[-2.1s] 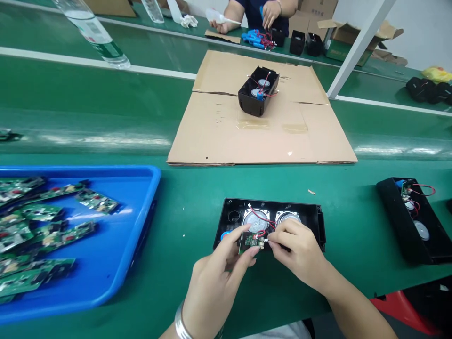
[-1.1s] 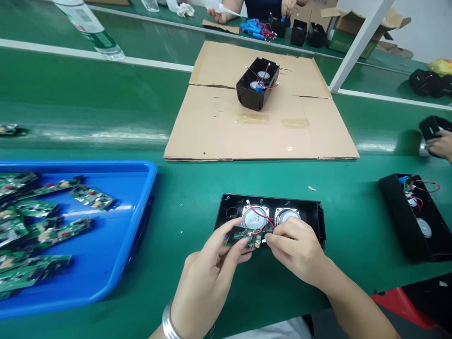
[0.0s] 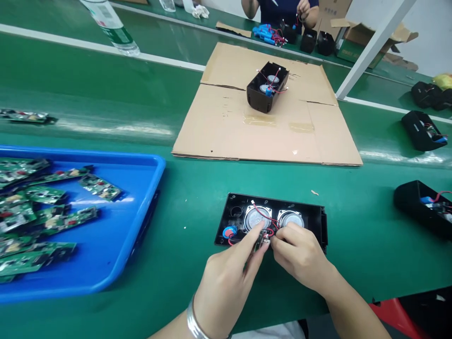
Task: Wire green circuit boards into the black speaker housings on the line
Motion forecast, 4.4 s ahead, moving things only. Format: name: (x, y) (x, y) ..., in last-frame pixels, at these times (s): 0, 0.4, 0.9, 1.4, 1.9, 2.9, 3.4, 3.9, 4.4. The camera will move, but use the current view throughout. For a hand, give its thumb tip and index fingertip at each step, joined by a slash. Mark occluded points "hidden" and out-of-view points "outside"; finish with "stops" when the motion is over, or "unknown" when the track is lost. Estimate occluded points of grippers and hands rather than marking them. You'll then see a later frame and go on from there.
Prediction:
black speaker housing: (272, 222) (272, 222) (272, 222) (272, 222) (272, 222) (272, 222) (272, 222) (318, 211) (404, 221)
green circuit board: (263, 239) (262, 244) (255, 252) (250, 241) (254, 232) (259, 240) (258, 242) (320, 237) (403, 229)
left hand: (264, 242)/(268, 224) (261, 247)/(272, 232) (259, 256)/(262, 241) (253, 250)/(249, 240) (254, 239)/(251, 232) (258, 246)/(268, 239) (259, 245)/(269, 243) (254, 194)/(252, 177) (268, 106)/(264, 96)
right hand: (274, 242)/(273, 254) (274, 238)/(268, 233) (266, 237)/(262, 230) (284, 215)/(279, 209) (276, 238)/(268, 243) (272, 235)/(271, 242) (271, 233)/(268, 223) (331, 234)/(336, 202) (403, 230)/(414, 227)

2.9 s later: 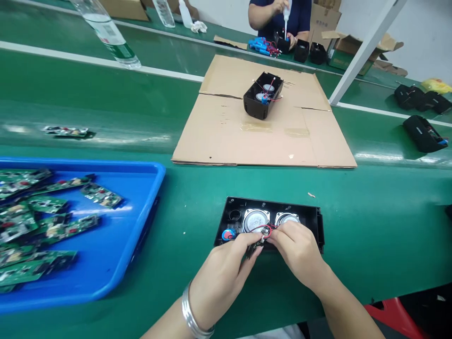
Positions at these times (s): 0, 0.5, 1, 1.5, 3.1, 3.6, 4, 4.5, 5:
black speaker housing: (270, 224) (270, 224) (314, 213) (400, 220) (387, 216) stops
black speaker housing: (263, 95) (263, 95) (263, 95) (267, 94) (255, 213) stops
green circuit board: (257, 242) (255, 244) (318, 239) (398, 228) hidden hidden hidden hidden hidden
green circuit board: (69, 132) (69, 132) (69, 132) (69, 132) (96, 123) hidden (79, 280) (99, 295) hidden
left hand: (256, 247)/(265, 240) (257, 247)/(267, 245) (251, 198)/(249, 181) (264, 113)/(259, 104) (132, 125)/(127, 118) (69, 208)/(134, 206) (190, 244)/(192, 227) (199, 272)/(201, 242) (207, 267)/(200, 240)
right hand: (270, 237)/(269, 244) (269, 235)/(266, 226) (328, 235)/(332, 203) (399, 229)/(409, 226) (260, 235)/(259, 234) (182, 256)/(198, 245) (201, 256)/(188, 272) (207, 242)/(188, 241) (205, 244)/(199, 252)

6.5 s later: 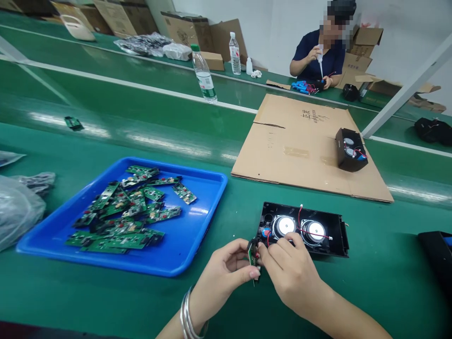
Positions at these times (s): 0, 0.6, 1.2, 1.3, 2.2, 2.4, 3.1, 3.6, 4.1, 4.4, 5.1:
green circuit board: (254, 260) (291, 257) (294, 243) (291, 239) (292, 230) (292, 234) (290, 233) (287, 228) (293, 230) (294, 232) (289, 242)
left hand: (266, 272)/(257, 259) (294, 265)/(294, 247) (298, 250)/(294, 237) (296, 244)/(293, 233) (295, 236)/(298, 226) (294, 236)/(300, 227) (293, 235)/(294, 227) (292, 231)/(287, 223) (295, 234)/(292, 228) (296, 235)/(294, 228) (288, 245)/(290, 236)
right hand: (264, 255)/(257, 251) (322, 228)/(316, 231) (324, 239)/(325, 243) (319, 229)/(316, 234) (299, 232)/(298, 241) (298, 234)/(294, 235) (295, 227)/(291, 222) (305, 228)/(298, 231) (302, 229)/(293, 232) (301, 231)/(293, 236) (318, 266)/(314, 209)

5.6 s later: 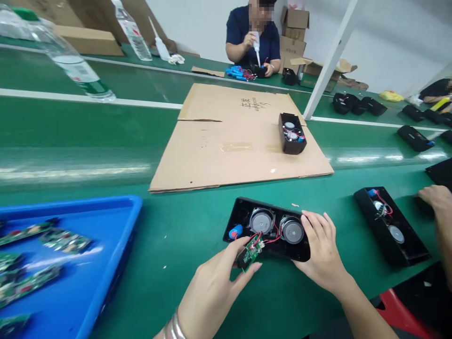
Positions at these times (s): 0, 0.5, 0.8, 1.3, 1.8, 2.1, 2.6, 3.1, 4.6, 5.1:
black speaker housing: (270, 231) (362, 225) (367, 228) (373, 229) (286, 256) stops
black speaker housing: (292, 133) (292, 133) (294, 136) (281, 169) (244, 244) (247, 237) (242, 236) stops
green circuit board: (251, 251) (337, 215) (337, 213) (338, 212) (348, 211) stops
green circuit board: hidden hidden hidden hidden hidden hidden hidden (64, 233) (173, 272) (167, 283)
left hand: (255, 260)/(251, 240) (278, 183)/(277, 171) (290, 156)/(288, 145) (268, 190)/(262, 187) unknown
right hand: (294, 246)/(299, 217) (349, 245)/(388, 233) (349, 243)/(380, 232) (352, 240)/(378, 231) (238, 275)/(242, 249) (216, 263)/(209, 246) (186, 234)/(196, 225) (208, 223)/(215, 230) (190, 263)/(173, 277) (189, 268)/(170, 278)

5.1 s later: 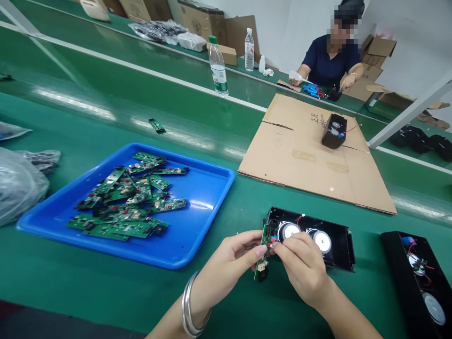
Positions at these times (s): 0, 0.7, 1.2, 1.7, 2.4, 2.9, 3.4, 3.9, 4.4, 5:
green circuit board: (263, 251) (266, 251) (274, 251) (265, 253) (266, 273) (247, 254) (245, 257) (268, 298) (291, 246) (293, 242)
left hand: (272, 249)/(280, 238) (269, 259)/(280, 238) (265, 257)/(279, 240) (257, 255)/(282, 248) (255, 266)/(277, 272) (244, 265)/(263, 244) (245, 260)/(253, 241) (272, 304)/(272, 285) (298, 253)/(293, 238) (297, 247)/(297, 233)
right hand: (279, 248)/(270, 249) (286, 254)/(283, 249) (295, 250)/(288, 257) (293, 254)/(287, 261) (282, 271)/(287, 285) outside (323, 310)/(308, 307) (300, 259)/(297, 260) (313, 231)/(310, 230) (307, 240)/(299, 246)

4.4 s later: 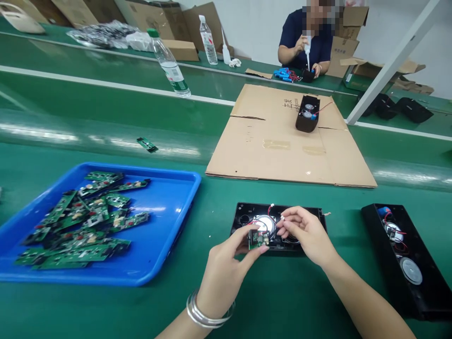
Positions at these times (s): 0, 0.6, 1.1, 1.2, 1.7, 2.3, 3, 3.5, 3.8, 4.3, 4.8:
green circuit board: (258, 239) (260, 235) (259, 235) (260, 238) (261, 242) (251, 237) (253, 232) (259, 237) stops
left hand: (265, 245)/(262, 230) (265, 239)/(265, 225) (263, 238)/(272, 224) (262, 239)/(274, 230) (261, 240)/(278, 231) (256, 238)/(259, 228) (259, 233)/(255, 225) (264, 238)/(260, 230) stops
right hand: (282, 220)/(281, 219) (276, 229)/(271, 237) (273, 238)/(268, 244) (272, 235)/(265, 234) (269, 234)/(269, 238) (273, 222)/(264, 212) (285, 227)/(278, 219) (278, 233)/(272, 238) (279, 232)/(273, 238) (280, 230)/(276, 239) (281, 230)/(277, 238)

